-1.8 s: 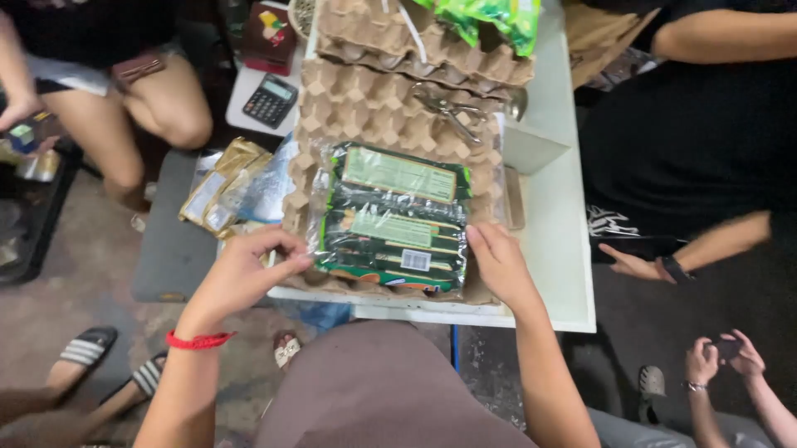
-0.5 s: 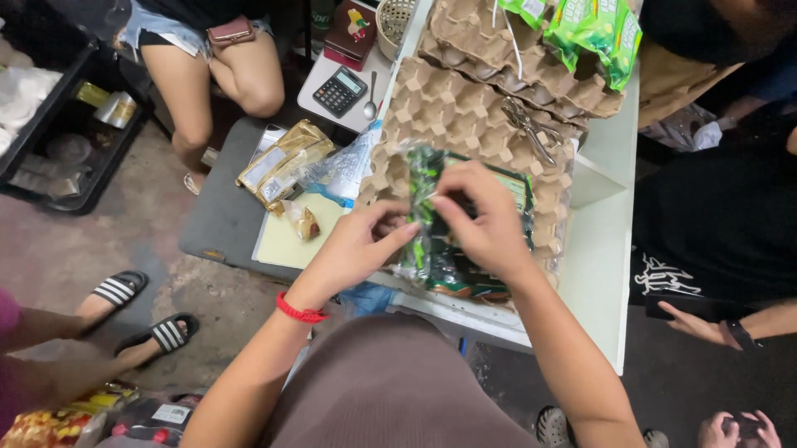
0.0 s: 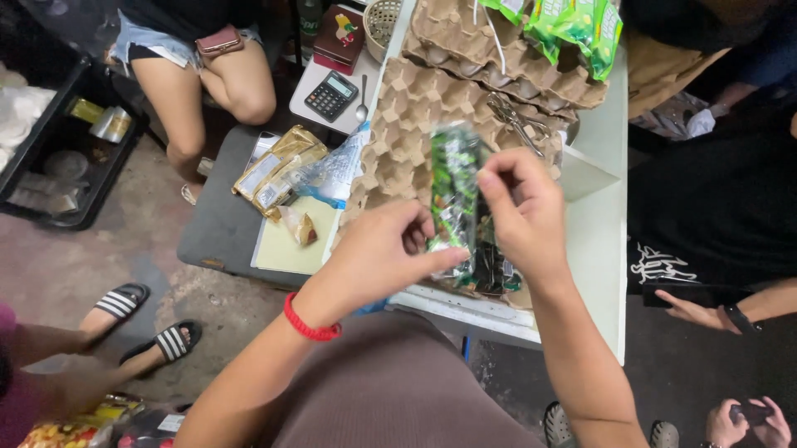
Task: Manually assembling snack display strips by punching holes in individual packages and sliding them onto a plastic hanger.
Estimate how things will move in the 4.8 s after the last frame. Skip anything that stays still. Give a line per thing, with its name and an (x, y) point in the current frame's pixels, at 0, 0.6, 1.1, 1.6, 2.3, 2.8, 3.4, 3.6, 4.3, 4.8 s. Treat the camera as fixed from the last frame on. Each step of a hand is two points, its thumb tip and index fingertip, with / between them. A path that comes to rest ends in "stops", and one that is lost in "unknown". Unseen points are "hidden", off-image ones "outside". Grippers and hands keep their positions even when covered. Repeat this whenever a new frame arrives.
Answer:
green Presto multipack bag: (468, 212) (504, 203) (512, 217) (507, 228) (493, 194) (522, 149) (474, 214) (470, 226) (456, 210) (469, 196)
clear plastic wrapper strip: hidden hidden hidden hidden (444, 127) (349, 138) (284, 193) (298, 188) hidden hidden
left hand: (459, 255)/(429, 242) (457, 252)/(441, 227) (498, 134)/(493, 137) (519, 197)/(513, 201) (451, 79)/(451, 95) (300, 129)/(308, 126) (270, 219)/(270, 219) (284, 219)/(283, 220) (426, 271)/(438, 248) (446, 187)/(445, 188)
right hand: (485, 170)/(482, 173) (560, 192)/(550, 206) (581, 224)/(573, 229) (543, 206)/(543, 167) (532, 163)/(535, 157) (680, 159)/(665, 154) (518, 259)/(520, 251) (498, 278)/(502, 281) (443, 273)/(447, 270) (438, 258)/(485, 221)

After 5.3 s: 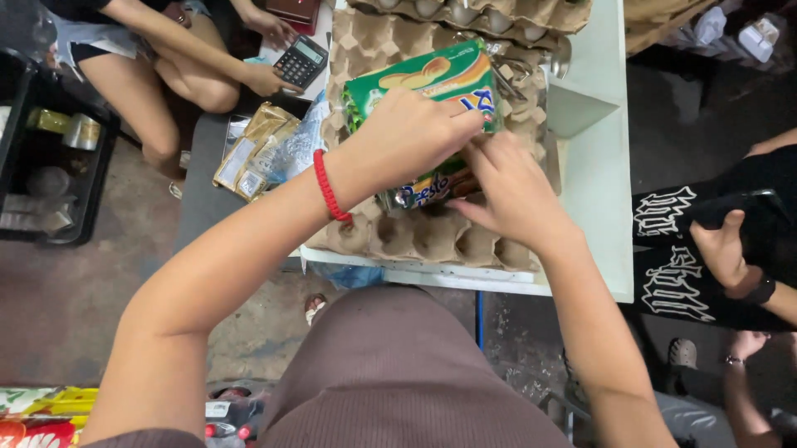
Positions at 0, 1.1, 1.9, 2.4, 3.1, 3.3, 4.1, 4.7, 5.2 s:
green Presto multipack bag: (421, 109) (434, 163) (421, 182) (412, 216) (400, 215) (405, 215) (419, 171) (398, 166) (204, 202)
large bunch of green Presto packets: hidden hidden (438, 255) (553, 71) (403, 36) (418, 39) stops
small bunch of green Presto packets: hidden hidden hidden hidden hidden hidden (366, 185) (404, 225) (540, 190)
green Presto snack packet: hidden hidden hidden hidden (378, 77) (398, 111) stops
left hand: (457, 127)/(450, 134) (456, 113)/(396, 115) (430, 156)/(392, 127) (424, 192)/(388, 150) (360, 194)/(338, 131) (379, 218)/(367, 148) (378, 141)/(392, 149) (347, 117)/(353, 121) (170, 224)/(155, 229)
right hand: (453, 206)/(457, 141) (429, 241)/(402, 204) (466, 294)/(469, 232) (562, 158)/(575, 15) (411, 102)/outside (490, 239)/(494, 226) (438, 207)/(427, 172) (439, 260)/(436, 207) (535, 232)/(569, 194)

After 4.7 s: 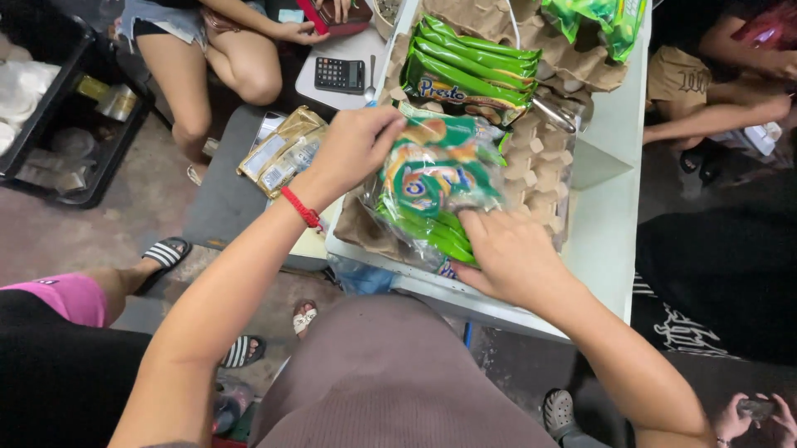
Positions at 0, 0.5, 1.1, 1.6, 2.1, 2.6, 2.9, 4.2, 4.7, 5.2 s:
green Presto multipack bag: (436, 177) (236, 183) (306, 196) stops
small bunch of green Presto packets: (436, 230) (565, 221) (486, 202) (462, 174) stops
metal hole punch: (555, 112) (555, 112) (555, 112) (555, 112) (555, 112) (558, 110) (567, 106) (544, 267) (426, 264) (504, 287)
green Presto snack packet: (449, 126) (449, 126) (449, 126) (449, 126) (465, 139) (460, 132) (460, 124) (446, 185) (404, 249) (461, 255)
left hand: (400, 124)/(405, 129) (200, 197)/(185, 199) (296, 221)/(267, 195) (349, 201)/(304, 132) (438, 148)/(455, 126) (441, 124)/(445, 124) (466, 113)/(451, 107) (431, 252)/(449, 171) (371, 305)/(395, 231) (396, 272)/(389, 269)
right hand: (460, 270)/(467, 220) (553, 260)/(589, 231) (498, 222)/(513, 192) (461, 232)/(472, 194) (551, 125)/(566, 100) (524, 114)/(554, 98) (538, 118)/(563, 107) (527, 285)/(485, 241) (470, 281)/(431, 238) (513, 298)/(486, 254)

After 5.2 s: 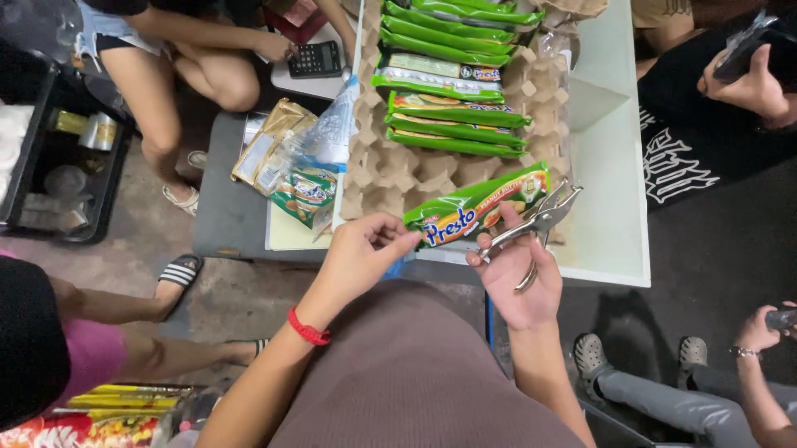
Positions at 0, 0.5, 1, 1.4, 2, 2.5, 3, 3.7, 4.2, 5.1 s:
metal hole punch: (533, 224) (514, 226) (539, 224) (564, 225) (527, 158) (528, 195) (544, 187) (517, 231) (512, 231) (511, 227)
green Presto snack packet: (478, 209) (470, 209) (440, 208) (455, 184) (479, 174) (456, 125) (453, 123) (460, 122) (464, 128) (465, 130)
left hand: (416, 239)/(408, 237) (405, 210)/(397, 205) (383, 208)/(379, 217) (371, 192)/(358, 196) (444, 237)/(436, 250) (471, 192)/(467, 201) (474, 199)/(474, 207) (483, 200)/(477, 210) stops
right hand: (537, 242)/(503, 204) (509, 253)/(474, 223) (536, 248)/(507, 233) (565, 261)/(528, 238) (527, 188)/(493, 163) (534, 224)/(498, 204) (553, 221)/(501, 189) (501, 267)/(497, 248) (496, 261)/(494, 249) (492, 259)/(495, 251)

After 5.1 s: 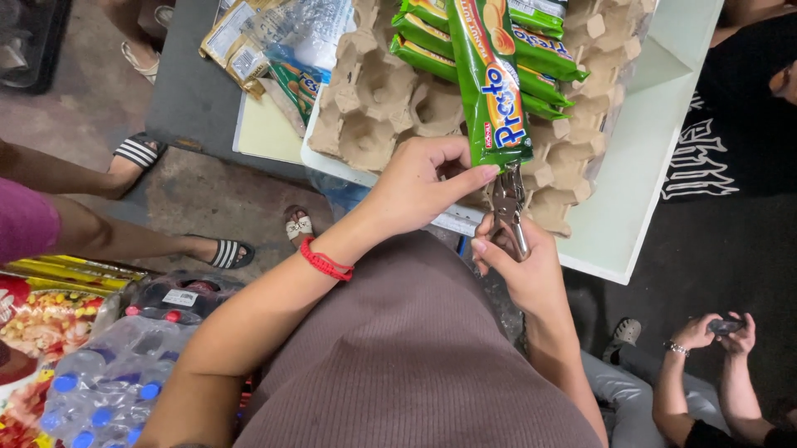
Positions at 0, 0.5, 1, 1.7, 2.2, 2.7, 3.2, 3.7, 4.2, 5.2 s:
metal hole punch: (508, 209) (508, 209) (513, 205) (515, 229) (603, 252) (589, 252) (616, 239) (591, 242) (486, 177) (516, 184)
green Presto snack packet: (489, 68) (491, 70) (495, 71) (492, 80) (592, 123) (583, 129) stops
green Presto snack packet: hidden hidden hidden hidden hidden (501, 28) (508, 45) (454, 75) (446, 73) (449, 83)
left hand: (486, 172)/(477, 184) (490, 169)/(479, 184) (497, 163)/(484, 185) (491, 124)/(496, 105) (574, 166)/(588, 152) (514, 104)/(520, 87) (465, 32)/(480, 42) (421, 105)/(421, 100) (434, 173)/(439, 102) (442, 192)/(454, 174)
right hand: (475, 238)/(481, 229) (474, 237)/(481, 228) (478, 232)/(485, 228) (481, 274)/(490, 244) (568, 285)/(561, 260) (564, 275)/(559, 256) (588, 264)/(580, 239) (571, 282)/(552, 241) (480, 216)/(457, 174) (509, 227)/(476, 186)

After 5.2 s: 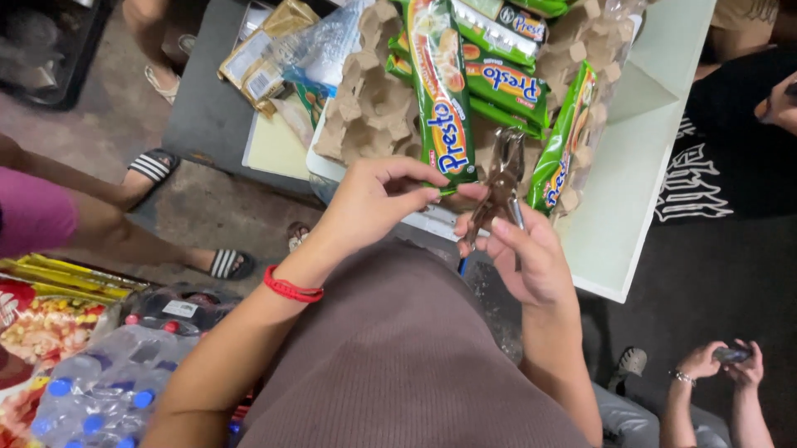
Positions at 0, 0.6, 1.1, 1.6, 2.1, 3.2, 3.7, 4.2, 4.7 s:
metal hole punch: (501, 187) (531, 200) (493, 242) (490, 233) (491, 229) (573, 272) (572, 296) (619, 254) (475, 187)
green Presto snack packet: (440, 95) (452, 111) (466, 119) (465, 121) (468, 122) (588, 130) (583, 141) stops
green Presto snack packet: hidden hidden hidden hidden hidden (463, 87) (463, 87) (474, 100) (418, 106)
left hand: (433, 194)/(444, 177) (448, 199)/(465, 177) (466, 201)/(481, 164) (470, 197)/(487, 162) (471, 195)/(488, 160) (553, 202)/(592, 181) (543, 178)/(565, 126) (442, 112)/(485, 119) (380, 161)/(422, 130)
right hand: (494, 225)/(466, 190) (510, 246)/(488, 195) (465, 274)/(466, 255) (462, 259)/(463, 251) (464, 254)/(467, 253) (551, 305)/(538, 279) (562, 319)/(552, 301) (603, 298)/(570, 269) (481, 229)/(443, 197)

